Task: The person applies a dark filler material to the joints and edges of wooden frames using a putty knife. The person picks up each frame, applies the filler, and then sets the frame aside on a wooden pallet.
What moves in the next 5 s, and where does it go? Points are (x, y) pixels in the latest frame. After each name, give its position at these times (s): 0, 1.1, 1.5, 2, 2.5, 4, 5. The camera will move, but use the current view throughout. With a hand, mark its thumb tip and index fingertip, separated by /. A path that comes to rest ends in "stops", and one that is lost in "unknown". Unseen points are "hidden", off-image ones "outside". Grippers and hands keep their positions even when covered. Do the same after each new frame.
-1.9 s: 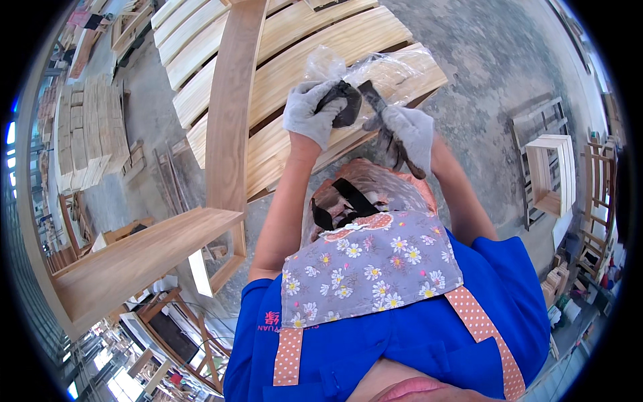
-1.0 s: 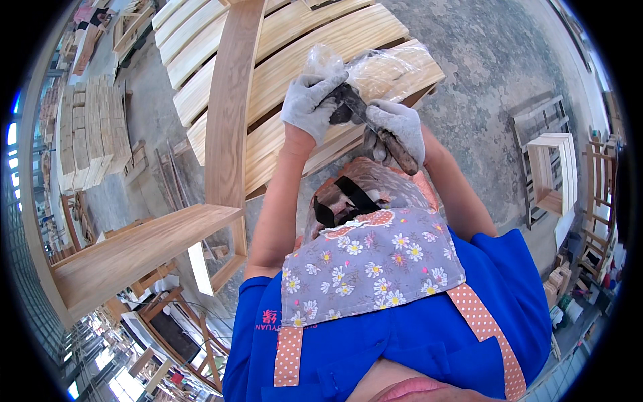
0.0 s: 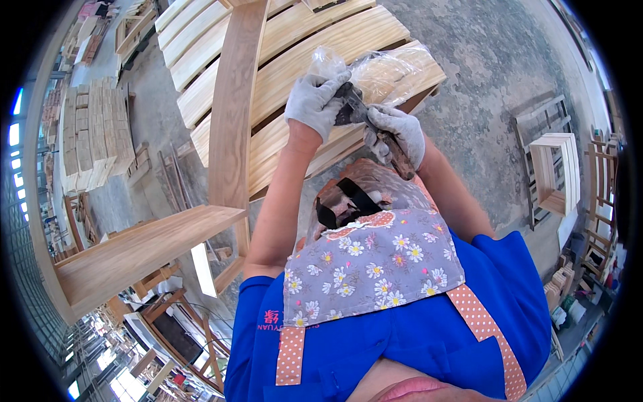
putty knife: (382, 134) (382, 133) (388, 137) (377, 123) (211, 206) (152, 237) (156, 246)
rectangular wooden frame: (153, 171) (153, 171) (153, 171) (153, 171) (153, 171) (153, 82) (153, 88)
left hand: (334, 100)/(345, 77) (341, 102)/(344, 79) (341, 106)/(348, 89) (330, 113)/(322, 81) (139, 336)/(129, 299) (105, 220)/(107, 179) (113, 215)/(104, 191)
right hand: (373, 111)/(361, 118) (376, 113)/(367, 122) (382, 114)/(370, 120) (371, 101)/(357, 112) (180, 189)/(199, 214) (125, 244)/(143, 237) (133, 255)/(148, 251)

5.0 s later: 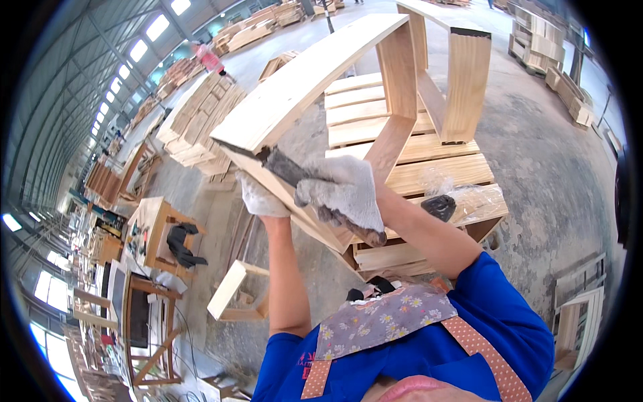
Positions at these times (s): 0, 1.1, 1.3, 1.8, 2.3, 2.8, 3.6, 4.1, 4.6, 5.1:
putty knife: (321, 196) (389, 253) (383, 258) (374, 257) (373, 259) (375, 256) (380, 255) (403, 256) (436, 133) (394, 70)
rectangular wooden frame: (327, 131) (319, 177) (322, 185) (325, 185) (318, 143) (316, 143) (325, 181) (328, 146) (344, 135) (329, 132)
left hand: (253, 173)/(252, 156) (262, 171)/(278, 156) (255, 173)/(269, 160) (256, 179)/(272, 167) (264, 182)/(267, 169) (255, 190)/(269, 176) (257, 188)/(274, 175) (266, 184)/(284, 171) (258, 187)/(286, 175) (261, 186)/(275, 180)
right hand: (306, 186)/(306, 197) (383, 247)/(384, 255) (379, 254)/(378, 263) (370, 254)/(370, 262) (370, 257)/(367, 256) (372, 256)/(373, 262) (379, 256)/(380, 263) (396, 246)/(394, 253) (445, 96)/(424, 104) (410, 41)/(383, 35)

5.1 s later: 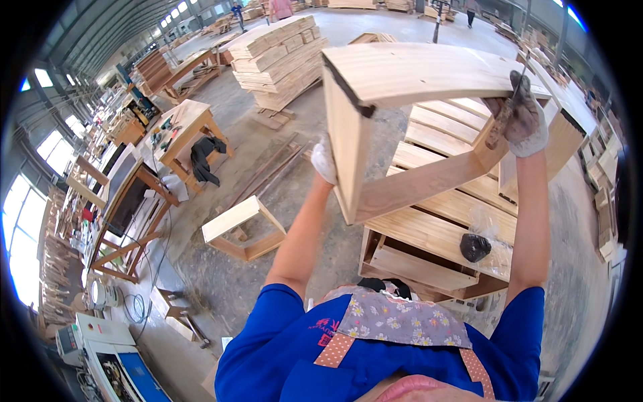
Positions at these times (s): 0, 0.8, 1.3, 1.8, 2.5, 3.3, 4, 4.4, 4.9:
putty knife: (507, 109) (488, 97) (515, 156) (539, 179) (551, 175) (550, 160) (553, 158) (555, 160) (551, 168)
rectangular wooden frame: (427, 126) (423, 123) (429, 116) (430, 120) (458, 116) (468, 115) stops
left hand: (329, 139)/(341, 140) (449, 82)/(448, 42) (443, 69)/(442, 59) (475, 76)/(474, 70) (454, 70)/(469, 59) (454, 75)/(470, 55) (451, 69)/(469, 54) (451, 69)/(468, 55) (458, 73)/(469, 54)
right hand: (531, 95)/(514, 77) (506, 75)/(486, 65) (533, 132)/(520, 128) (548, 161)/(541, 161) (557, 161)/(547, 162) (553, 143)/(546, 148) (555, 142)/(549, 146) (557, 143)/(551, 149) (553, 150)/(545, 156)

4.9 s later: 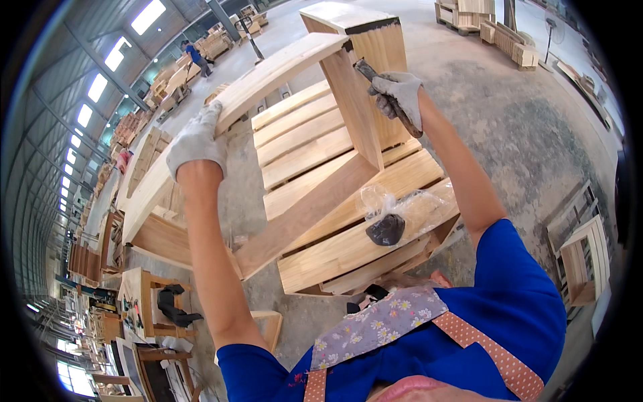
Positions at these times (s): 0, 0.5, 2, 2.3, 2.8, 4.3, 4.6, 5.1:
putty knife: (388, 96) (407, 170) (408, 165) (395, 159) (398, 148) (423, 190) (410, 192) (385, 186)
rectangular wooden frame: (261, 156) (268, 162) (253, 165) (252, 179) (244, 179) (273, 160) (275, 155) (261, 163)
left hand: (221, 133)/(217, 105) (210, 109)/(202, 94) (211, 111)/(203, 98) (219, 122)/(210, 107) (215, 122)/(209, 109) (382, 122)/(344, 106) (355, 112)/(336, 105) (322, 90)/(316, 93)
right hand: (373, 79)/(373, 93) (402, 168)/(403, 174) (403, 164)/(401, 163) (387, 155)/(388, 159) (389, 144)/(389, 148) (417, 180)/(414, 184) (410, 193)/(407, 197) (388, 190)/(386, 193)

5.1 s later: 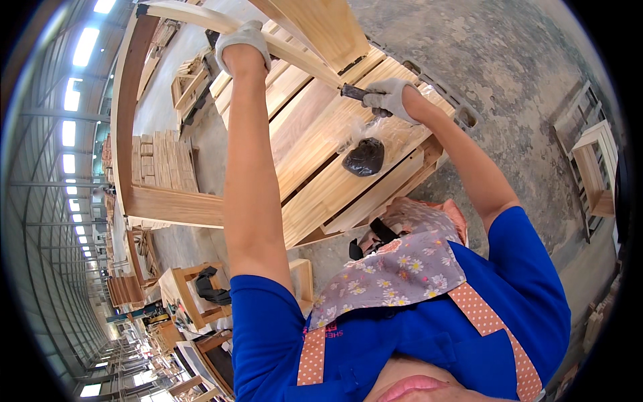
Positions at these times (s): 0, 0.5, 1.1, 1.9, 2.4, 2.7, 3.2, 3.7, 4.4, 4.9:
putty knife: (364, 97) (355, 87) (347, 80) (340, 80) (359, 84) (366, 76) (347, 83) (372, 77) (419, 68) (464, 80)
rectangular wooden frame: (221, 121) (210, 127) (200, 137) (200, 136) (195, 137) (199, 137) (202, 130) (193, 129) (223, 122) (211, 135)
left hand: (256, 22)/(252, 27) (234, 23)/(232, 32) (222, 28)/(218, 35) (214, 35)/(204, 44) (216, 49)/(207, 51) (232, 47)/(222, 51) (224, 37)/(214, 39) (233, 36)/(216, 38) (333, 43)/(291, 41) (251, 63)/(246, 51)
right hand: (368, 101)/(368, 104) (360, 92)/(361, 98) (350, 84)/(352, 89) (344, 84)/(345, 90) (350, 90)/(352, 94) (364, 83)/(363, 82) (351, 87)/(354, 90) (365, 80)/(368, 84) (412, 50)/(403, 56) (467, 62)/(456, 63)

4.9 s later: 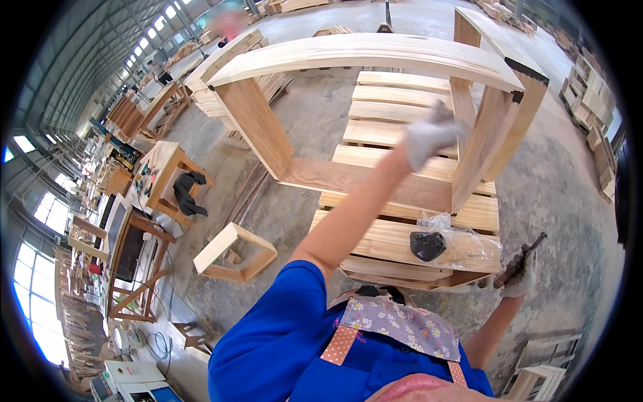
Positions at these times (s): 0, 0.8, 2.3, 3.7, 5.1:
putty knife: (519, 260) (533, 281) (537, 332) hidden (587, 257)
rectangular wooden frame: (370, 121) (355, 121) (433, 255) (429, 186) (475, 219)
left hand: (456, 124)/(448, 105) outside (461, 174)/(463, 143) (320, 142)/(350, 137) (406, 204)/(420, 203)
right hand: (532, 252)/(526, 246) (545, 268)/(540, 261) (552, 317)/(550, 304) (616, 206)/(602, 182) (602, 203)/(590, 212)

